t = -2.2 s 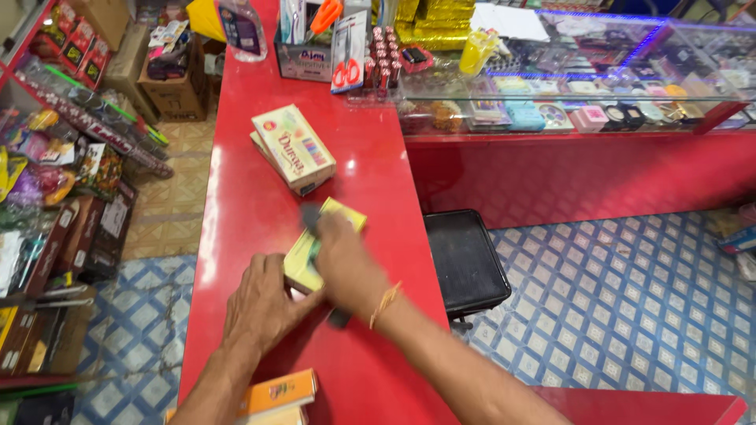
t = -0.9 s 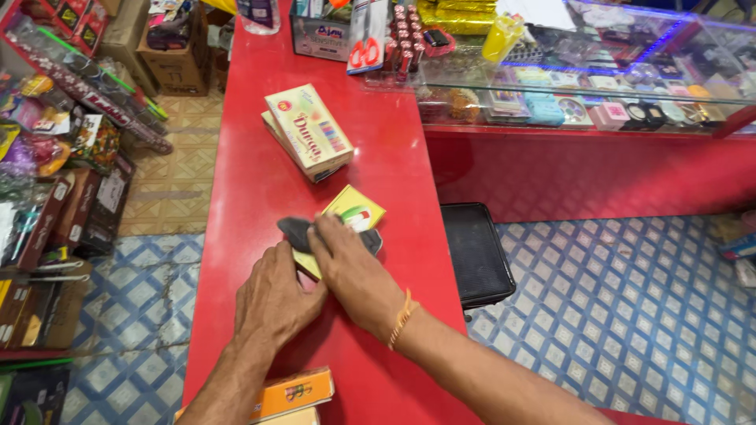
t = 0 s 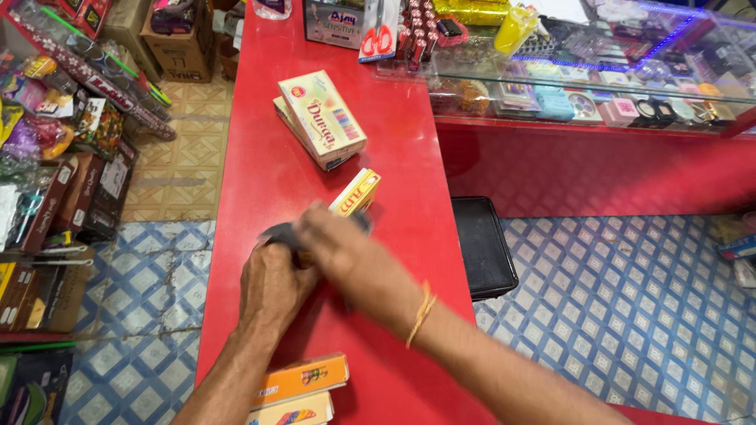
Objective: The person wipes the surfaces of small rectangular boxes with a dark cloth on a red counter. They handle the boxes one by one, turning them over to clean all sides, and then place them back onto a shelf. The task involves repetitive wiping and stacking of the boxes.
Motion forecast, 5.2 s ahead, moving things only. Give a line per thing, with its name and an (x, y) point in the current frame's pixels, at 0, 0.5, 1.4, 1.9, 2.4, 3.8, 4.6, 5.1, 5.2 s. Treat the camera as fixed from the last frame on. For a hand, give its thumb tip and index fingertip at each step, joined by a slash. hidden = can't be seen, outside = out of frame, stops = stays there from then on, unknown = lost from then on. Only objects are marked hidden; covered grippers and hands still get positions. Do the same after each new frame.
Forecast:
bright yellow A.M. box: (343, 207) (332, 232) (348, 199) (321, 218) (332, 199) (323, 214) (339, 235) (349, 227) (351, 225)
dark cloth: (305, 236) (349, 197) (383, 176) (305, 184) (378, 181) (364, 229) (355, 194) (329, 212) (316, 230)
left hand: (317, 255)/(306, 246) (323, 263)/(309, 251) (347, 216)/(341, 170) (343, 220)/(332, 209) (336, 201)/(315, 184) (314, 243)/(291, 226) (343, 268)/(303, 226) (349, 265)/(300, 232) (350, 273)/(298, 237)
right hand: (335, 249)/(309, 216) (365, 212)/(345, 177) (400, 191)/(387, 147) (345, 211)/(324, 174) (404, 193)/(390, 148) (390, 215)/(383, 189) (364, 231)/(353, 193) (343, 243)/(329, 212) (344, 250)/(326, 216)

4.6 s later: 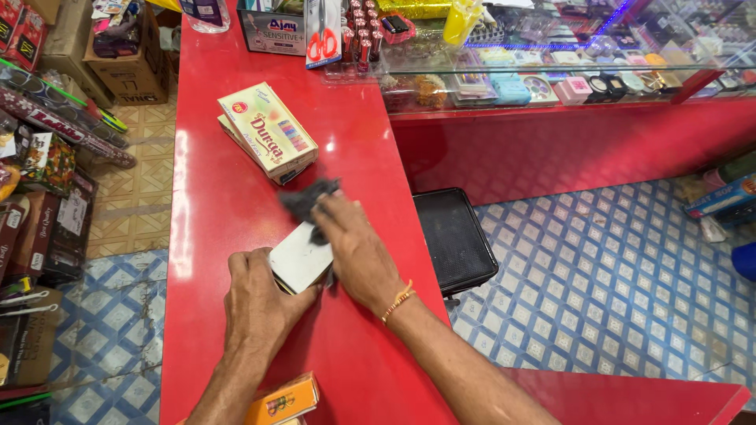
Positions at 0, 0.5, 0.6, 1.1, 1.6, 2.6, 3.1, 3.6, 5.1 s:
bright yellow A.M. box: (305, 254) (313, 244) (316, 242) (319, 247) (307, 264) (261, 243) (277, 217) (273, 235) (266, 203)
dark cloth: (313, 210) (288, 233) (277, 253) (362, 220) (342, 230) (288, 243) (243, 241) (263, 177) (347, 312)
left hand: (314, 287)/(265, 250) (318, 283)/(263, 258) (321, 291)/(261, 263) (336, 289)/(290, 228) (298, 256)/(297, 241) (246, 229)/(273, 224) (238, 231)/(280, 218) (230, 194)/(280, 187) (239, 192)/(212, 174)
right hand: (329, 246)/(311, 209) (307, 262)/(288, 233) (311, 269)/(285, 237) (379, 203)/(370, 185) (353, 209)/(339, 196) (297, 211)/(279, 193) (271, 240)/(250, 205) (269, 173)/(245, 131) (281, 253)/(294, 198)

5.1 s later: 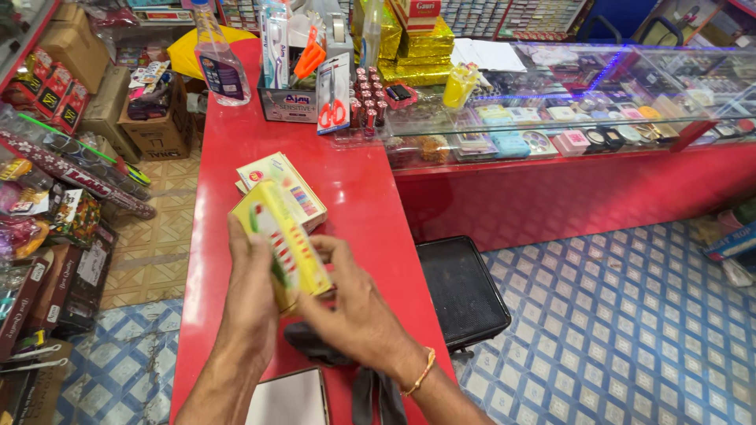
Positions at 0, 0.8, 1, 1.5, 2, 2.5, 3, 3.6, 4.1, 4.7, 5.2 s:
bright yellow A.M. box: (281, 244) (286, 201) (297, 211) (235, 262) hidden hidden hidden hidden hidden hidden hidden
cream Durga box: (285, 188) (285, 188) (319, 205) (308, 384) hidden hidden hidden hidden hidden hidden hidden
pale yellow A.M. box: (243, 188) (302, 250) (314, 263) (308, 366) hidden hidden hidden hidden hidden hidden hidden
teal V. Sandeep box: hidden hidden hidden (309, 371) outside hidden hidden hidden hidden hidden hidden
left hand: (257, 234)/(232, 215) (283, 204)/(305, 235) (296, 213)/(320, 220) (242, 278)/(261, 242) unknown
right hand: (294, 293)/(308, 240) (307, 204)/(304, 209) (317, 222)/(321, 221) (301, 297)/(256, 266) unknown

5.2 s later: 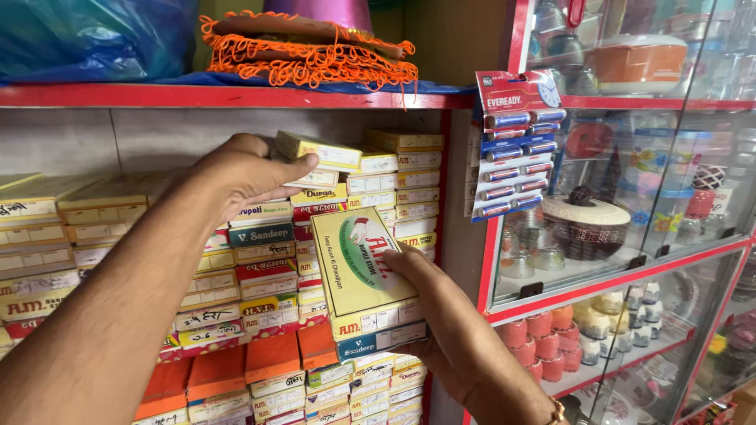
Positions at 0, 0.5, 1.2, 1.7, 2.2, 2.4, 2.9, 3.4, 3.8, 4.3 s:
bright yellow A.M. box: (319, 151) (331, 152) (331, 152) (331, 153) (344, 151) (342, 144) (337, 150) (339, 149) (339, 133) (342, 150)
cream Durga box: (313, 177) (338, 172) stops
pale yellow A.M. box: (367, 269) (322, 265) (253, 159) (277, 149) (304, 148) (294, 146) (268, 140) stops
teal V. Sandeep box: (380, 340) (341, 345) (250, 188) (275, 170) (307, 168) (294, 166) (261, 162) stops
left hand: (316, 163)/(303, 165) (297, 162)/(286, 160) (253, 192)/(257, 145) (286, 199)/(284, 130) (305, 195)/(292, 125) (332, 175)/(318, 129) (358, 182)/(343, 142) (337, 165)/(329, 141) (338, 145)/(327, 124) (311, 157)/(330, 138)
right hand: (395, 251)/(373, 264) (362, 248)/(329, 266) (312, 141)/(269, 161) (342, 204)/(349, 132) (351, 187)/(354, 129) (353, 186)/(358, 132) (398, 172)/(417, 131) (409, 173)/(428, 130) (422, 173)/(424, 130) (429, 164)/(422, 125)

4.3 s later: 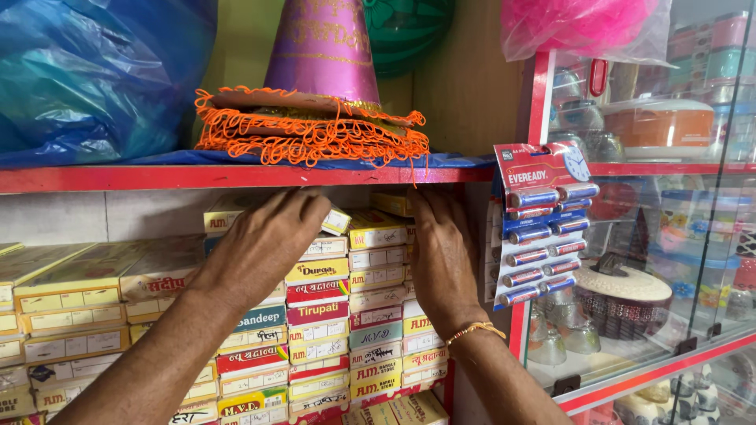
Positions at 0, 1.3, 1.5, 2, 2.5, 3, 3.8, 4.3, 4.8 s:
bright yellow A.M. box: (321, 218) (312, 218) (301, 218) (284, 214) (176, 226) (110, 267) (161, 260) (170, 248) (170, 248)
pale yellow A.M. box: (224, 220) (237, 220) (239, 220) (233, 221) (112, 226) (69, 269) (16, 281) (90, 252) (90, 252)
teal V. Sandeep box: (214, 244) (235, 248) (239, 249) (187, 262) (187, 262) (187, 262) (169, 261) (250, 222) (258, 244)
cream box with yellow edges: (396, 203) (396, 203) (396, 203) (396, 203) (396, 203) (396, 203) (396, 203) (396, 203) (422, 210)
left hand: (285, 226)/(308, 204) (296, 230)/(278, 176) (260, 244)/(242, 185) (210, 208)/(219, 197) (121, 237)/(97, 199) (71, 292)/(48, 256) (153, 272)/(144, 221) (297, 251)/(296, 222) (369, 217)/(383, 187)
right hand: (424, 231)/(414, 188) (372, 237)/(357, 196) (309, 250)/(297, 194) (334, 252)/(293, 195) (233, 270)/(182, 202) (148, 290)/(110, 235) (214, 268)/(230, 215) (335, 246)/(334, 217) (390, 250)/(395, 213)

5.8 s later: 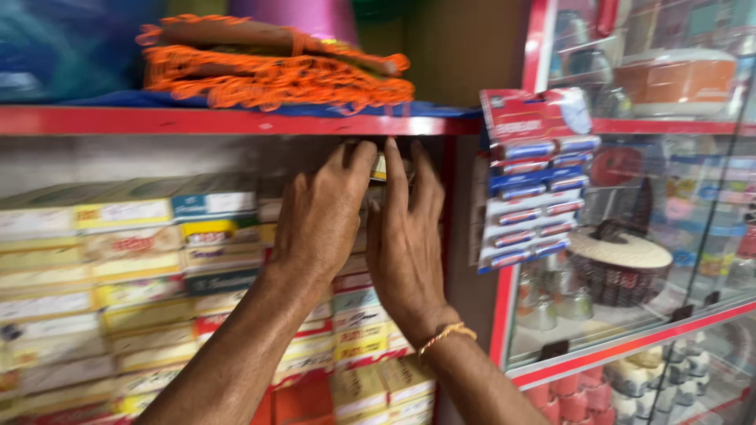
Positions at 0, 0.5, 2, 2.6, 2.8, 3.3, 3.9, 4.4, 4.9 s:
bright yellow A.M. box: (124, 205) (124, 205) (124, 205) (124, 205) (124, 205) (124, 205) (124, 205) (101, 222) hidden
pale yellow A.M. box: (38, 215) (38, 215) (38, 215) (38, 215) (38, 215) (38, 215) (38, 215) (55, 223) (13, 230)
teal V. Sandeep box: (214, 197) (214, 197) (214, 197) (214, 197) (214, 197) (214, 197) (214, 197) (214, 197) (185, 212)
cream box with yellow edges: (380, 165) (107, 178) outside outside outside outside outside hidden hidden
left hand: (349, 192)/(368, 149) (28, 203)/(36, 163) outside outside outside outside outside (56, 232)/(53, 206) (179, 227)/(183, 194)
right hand: (381, 212)/(394, 146) (123, 215)/(98, 149) outside outside outside outside outside (136, 230)/(108, 185) (205, 213)/(211, 180)

